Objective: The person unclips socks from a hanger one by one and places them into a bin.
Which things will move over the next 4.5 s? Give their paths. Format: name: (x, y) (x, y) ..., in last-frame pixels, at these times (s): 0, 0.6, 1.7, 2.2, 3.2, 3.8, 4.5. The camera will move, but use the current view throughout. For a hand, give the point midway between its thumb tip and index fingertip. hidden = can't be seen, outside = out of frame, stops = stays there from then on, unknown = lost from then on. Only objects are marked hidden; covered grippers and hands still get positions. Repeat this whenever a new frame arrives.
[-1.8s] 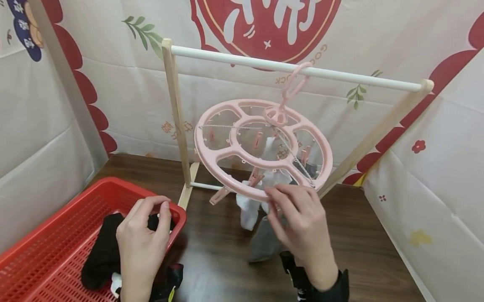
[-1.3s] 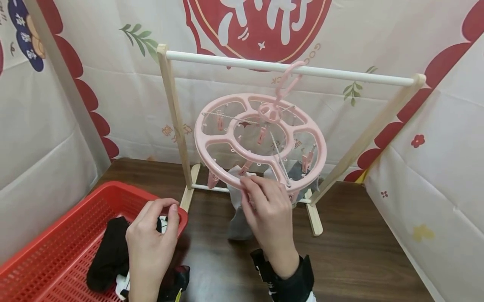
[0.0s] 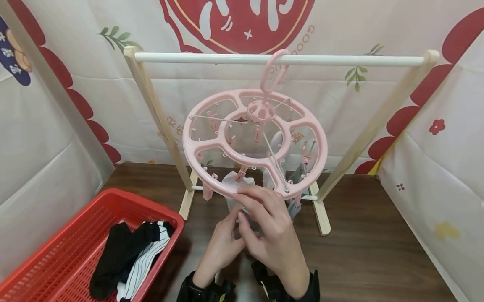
pink round clip hanger: (256, 141) (253, 146) (257, 144) (260, 145) (268, 149) (266, 150) (274, 148)
light gray sock: (224, 235) (231, 230) (230, 240) (212, 237) (140, 218) (143, 226) (141, 224)
left hand: (260, 221) (239, 224) (236, 233) (217, 228) (132, 213) (134, 215) unknown
right hand: (244, 205) (266, 217) (248, 205) (257, 194) (273, 195) (294, 202) unknown

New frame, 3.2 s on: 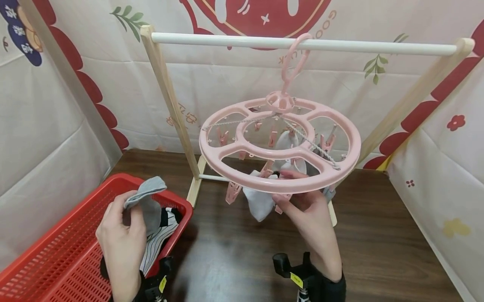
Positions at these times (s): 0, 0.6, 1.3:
right hand: (286, 185) (307, 193) unknown

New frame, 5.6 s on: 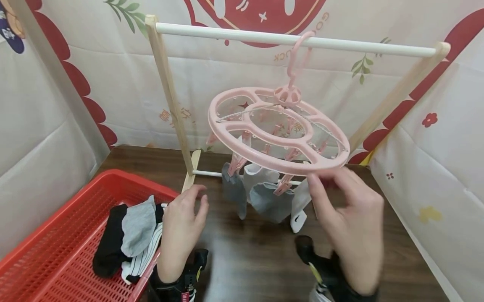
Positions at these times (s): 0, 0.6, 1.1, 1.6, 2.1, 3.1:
light gray sock: (271, 203) (271, 203) (271, 203) (271, 203) (289, 211) (233, 200)
left hand: (214, 193) (234, 199) (237, 201) (279, 215) (278, 208) (230, 192)
right hand: (312, 175) (306, 170) (304, 171) (308, 179) (300, 181) (303, 172)

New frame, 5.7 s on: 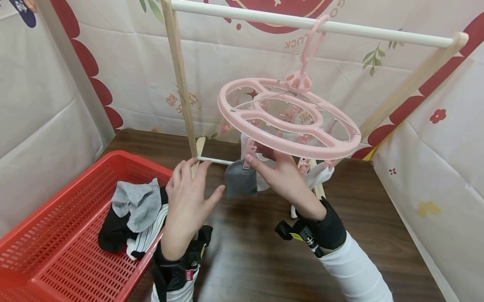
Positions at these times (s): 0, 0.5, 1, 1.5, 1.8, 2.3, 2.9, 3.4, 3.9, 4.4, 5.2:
darker gray sock: (240, 180) (240, 180) (236, 185) (227, 188) (213, 184) (192, 178) (154, 181) (136, 186) (134, 187) (153, 201) (153, 201)
left hand: (225, 175) (237, 175) (239, 179) (228, 178) (214, 172) (186, 167) (138, 171) (108, 170) (78, 174) (81, 170) (106, 163)
right hand: (258, 148) (258, 154) (258, 157) (267, 159) (269, 159) (267, 164) (267, 165) (268, 166) (271, 168) (270, 170) (270, 193)

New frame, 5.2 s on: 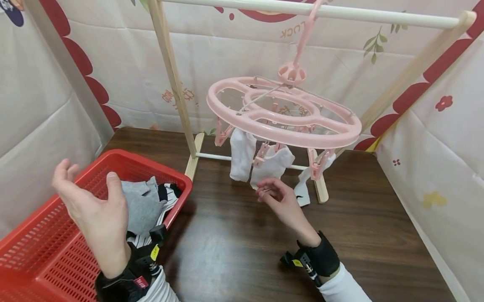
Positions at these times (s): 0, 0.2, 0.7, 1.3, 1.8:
left hand: (97, 165) (102, 164) (109, 164) (123, 163) (148, 161)
right hand: (268, 189) (288, 188) (338, 174) (330, 138) (331, 140)

